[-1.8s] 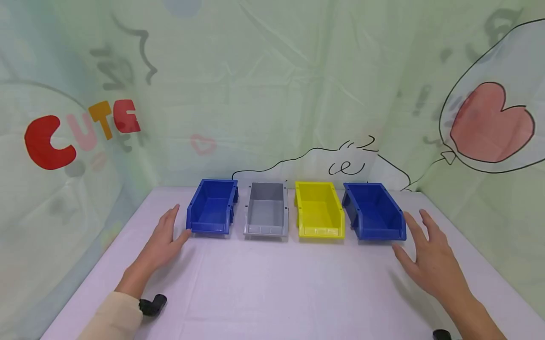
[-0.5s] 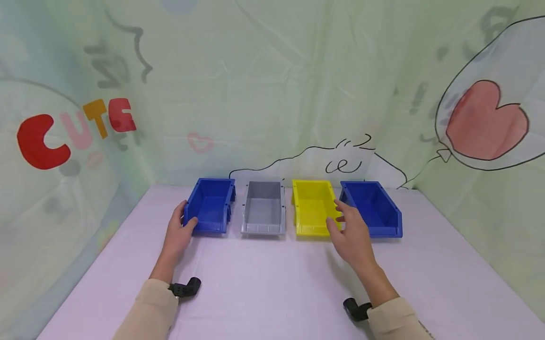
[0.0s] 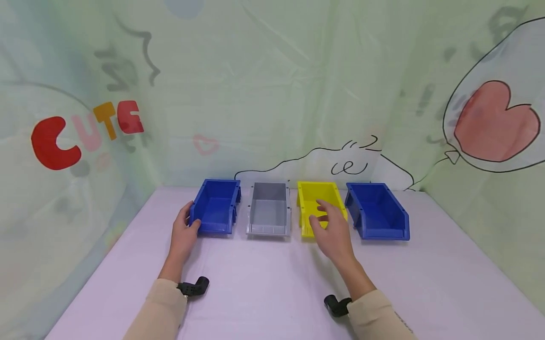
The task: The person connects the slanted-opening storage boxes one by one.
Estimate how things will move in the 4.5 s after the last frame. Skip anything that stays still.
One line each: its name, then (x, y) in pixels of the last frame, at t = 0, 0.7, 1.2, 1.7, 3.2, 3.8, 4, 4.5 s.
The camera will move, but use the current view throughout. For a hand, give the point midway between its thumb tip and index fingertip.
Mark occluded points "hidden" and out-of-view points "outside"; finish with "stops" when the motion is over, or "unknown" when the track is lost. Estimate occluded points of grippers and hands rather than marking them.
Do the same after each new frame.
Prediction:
gray storage box: (269, 209) (269, 209) (269, 209) (269, 209) (261, 199) (260, 198) stops
right hand: (326, 207) (299, 205) (298, 205) (301, 207) (293, 201) (292, 199) (291, 198) (289, 194)

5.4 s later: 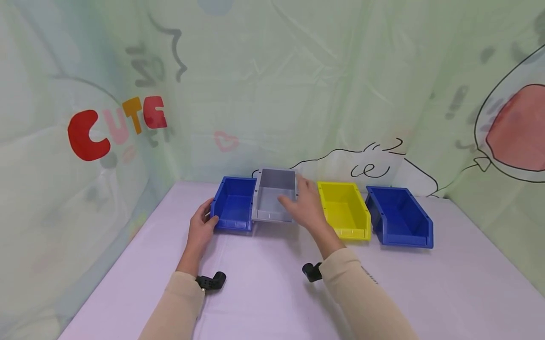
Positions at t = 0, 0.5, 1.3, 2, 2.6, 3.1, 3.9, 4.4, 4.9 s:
gray storage box: (276, 195) (274, 195) (278, 195) (277, 196) (277, 198) (277, 201) (277, 202) (276, 206) (277, 207)
right hand: (301, 184) (277, 189) (265, 200) (264, 201) (264, 203) (264, 205) (264, 207) (264, 212) (264, 212)

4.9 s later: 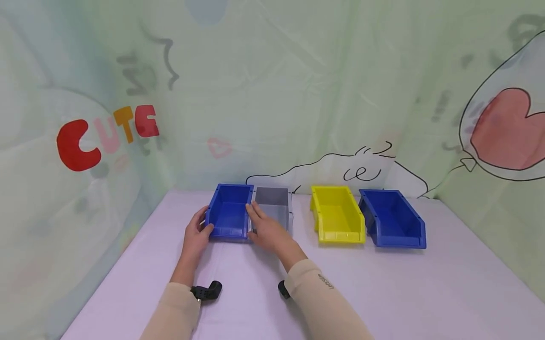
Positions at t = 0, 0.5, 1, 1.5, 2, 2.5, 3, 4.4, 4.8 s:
right hand: (259, 218) (259, 218) (268, 204) (284, 197) (304, 196) (326, 195) (344, 199) (367, 213) (368, 213)

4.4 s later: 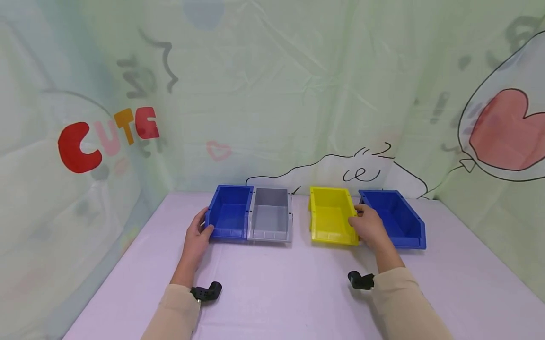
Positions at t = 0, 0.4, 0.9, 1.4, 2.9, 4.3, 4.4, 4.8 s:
yellow storage box: (334, 216) (334, 214) (333, 210) (328, 207) (318, 204) stops
right hand: (366, 214) (367, 214) (365, 210) (359, 207) (350, 203) (344, 195) (341, 193) (328, 193)

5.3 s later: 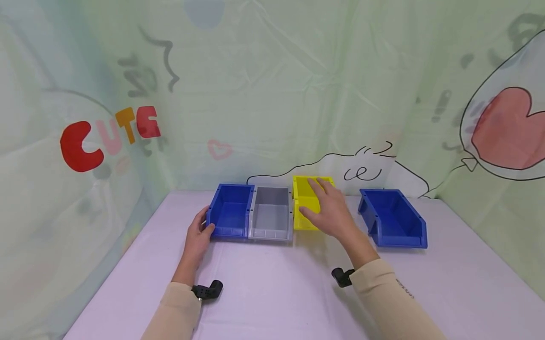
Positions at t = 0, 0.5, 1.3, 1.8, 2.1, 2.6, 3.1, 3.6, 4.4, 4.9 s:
yellow storage box: (315, 203) (318, 202) (317, 202) (316, 205) (315, 208) (315, 210) (314, 212) stops
right hand: (317, 194) (303, 205) (302, 209) (301, 214) (302, 216) (301, 218) (302, 219) (298, 221) (301, 220) (303, 210)

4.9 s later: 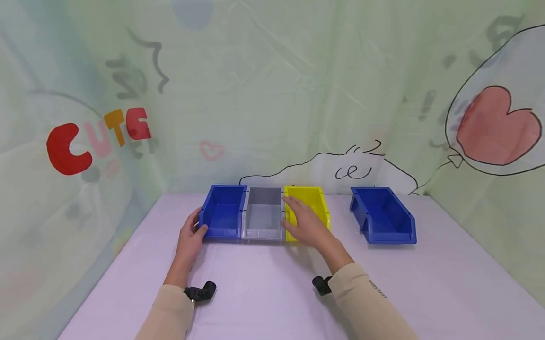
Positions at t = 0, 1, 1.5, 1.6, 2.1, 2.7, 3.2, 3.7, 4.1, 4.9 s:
right hand: (295, 209) (327, 198) (345, 194) (348, 193) (360, 193) (392, 196) (412, 203) (421, 214) (421, 218) (415, 219)

